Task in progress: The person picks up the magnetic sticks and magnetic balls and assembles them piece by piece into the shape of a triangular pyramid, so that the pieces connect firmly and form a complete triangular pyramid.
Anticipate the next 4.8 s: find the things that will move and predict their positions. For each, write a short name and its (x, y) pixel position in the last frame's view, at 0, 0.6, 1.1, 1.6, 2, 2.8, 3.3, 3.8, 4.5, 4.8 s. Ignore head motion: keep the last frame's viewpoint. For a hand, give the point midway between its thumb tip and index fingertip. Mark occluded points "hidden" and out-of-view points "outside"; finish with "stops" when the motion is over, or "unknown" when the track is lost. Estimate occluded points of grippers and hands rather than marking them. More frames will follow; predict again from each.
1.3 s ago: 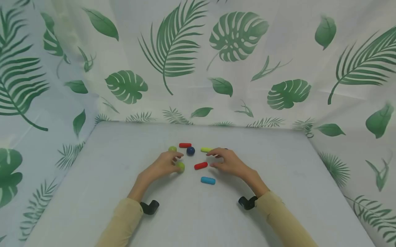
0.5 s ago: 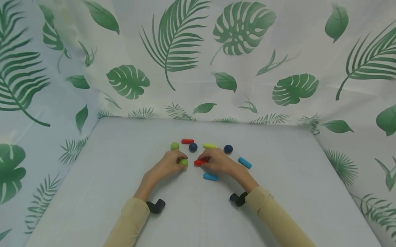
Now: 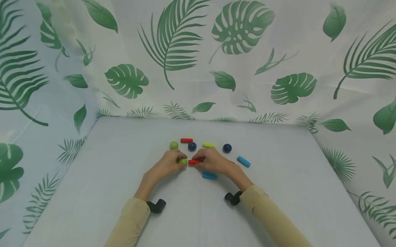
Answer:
dark blue magnetic ball: (227, 148) (227, 148) (227, 148) (227, 148) (227, 148) (228, 147) (224, 149) (216, 155) (204, 166) (203, 166)
right hand: (200, 162) (207, 161) (219, 155) (234, 145) (236, 145) (235, 147) (231, 149) (223, 155) (211, 164) (210, 165)

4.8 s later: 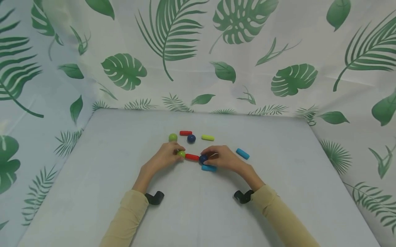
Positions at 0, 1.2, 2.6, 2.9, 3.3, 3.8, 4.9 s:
red magnetic stick: (192, 157) (185, 165) stops
dark blue magnetic ball: (203, 159) (189, 176) stops
light blue magnetic stick: (209, 168) hidden (201, 161) (197, 158) (195, 155) stops
right hand: (210, 158) (196, 175) (206, 162) (203, 158) (200, 155) (200, 155) (202, 138)

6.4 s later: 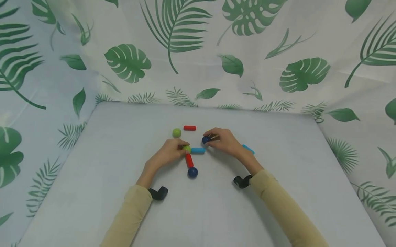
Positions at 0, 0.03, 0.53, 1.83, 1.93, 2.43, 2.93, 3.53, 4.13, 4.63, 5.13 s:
red magnetic stick: (189, 161) (189, 161) (190, 160) (190, 163) (190, 162) (191, 163) (193, 160) (196, 158) stops
dark blue magnetic ball: (192, 172) (193, 173) (195, 171) (195, 174) (195, 173) (199, 171) (204, 166) (207, 160) (209, 157) stops
dark blue magnetic ball: (206, 140) (207, 140) (210, 145) (207, 148) (206, 148) (203, 144) (200, 141) (198, 139) stops
yellow magnetic stick: (212, 133) (212, 133) (212, 133) (212, 133) (212, 133) (212, 133) (212, 135) (210, 139) (205, 144) stops
right hand: (212, 140) (213, 141) (216, 147) (219, 141) (220, 139) (221, 133) (219, 134) (217, 140) (212, 144) stops

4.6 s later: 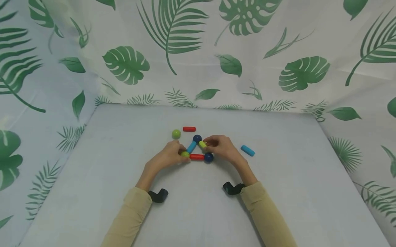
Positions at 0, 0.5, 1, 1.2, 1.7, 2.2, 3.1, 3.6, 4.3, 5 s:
red magnetic stick: (189, 129) (189, 129) (189, 129) (189, 129) (189, 129) (189, 129) (191, 128) (191, 129) (194, 139) (194, 148)
left hand: (195, 156) (195, 157) (198, 158) (198, 158) (198, 158) (195, 143) (198, 130) (199, 130) (202, 140) (201, 151)
right hand: (211, 145) (209, 146) (213, 151) stops

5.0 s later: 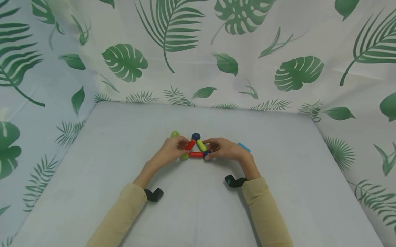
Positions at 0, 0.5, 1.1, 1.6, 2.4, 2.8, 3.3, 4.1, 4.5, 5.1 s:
red magnetic stick: hidden hidden (228, 149) (228, 149) (225, 146) (220, 138) (210, 137) (197, 137) stops
right hand: (211, 150) (212, 146) (227, 138) (232, 143) (232, 148) (226, 141) (216, 137) (204, 138) (204, 139) (208, 138)

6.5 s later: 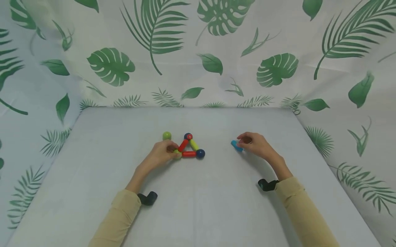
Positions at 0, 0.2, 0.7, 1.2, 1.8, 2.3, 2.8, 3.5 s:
light blue magnetic stick: (237, 145) (235, 144) (228, 141) (209, 140) (194, 145) stops
left hand: (186, 152) (186, 152) (186, 152) (185, 152) (185, 150) (184, 153) (185, 152) (174, 134)
right hand: (244, 142) (243, 144) (235, 143) (216, 141) (201, 143) (201, 146) (205, 153) (204, 153)

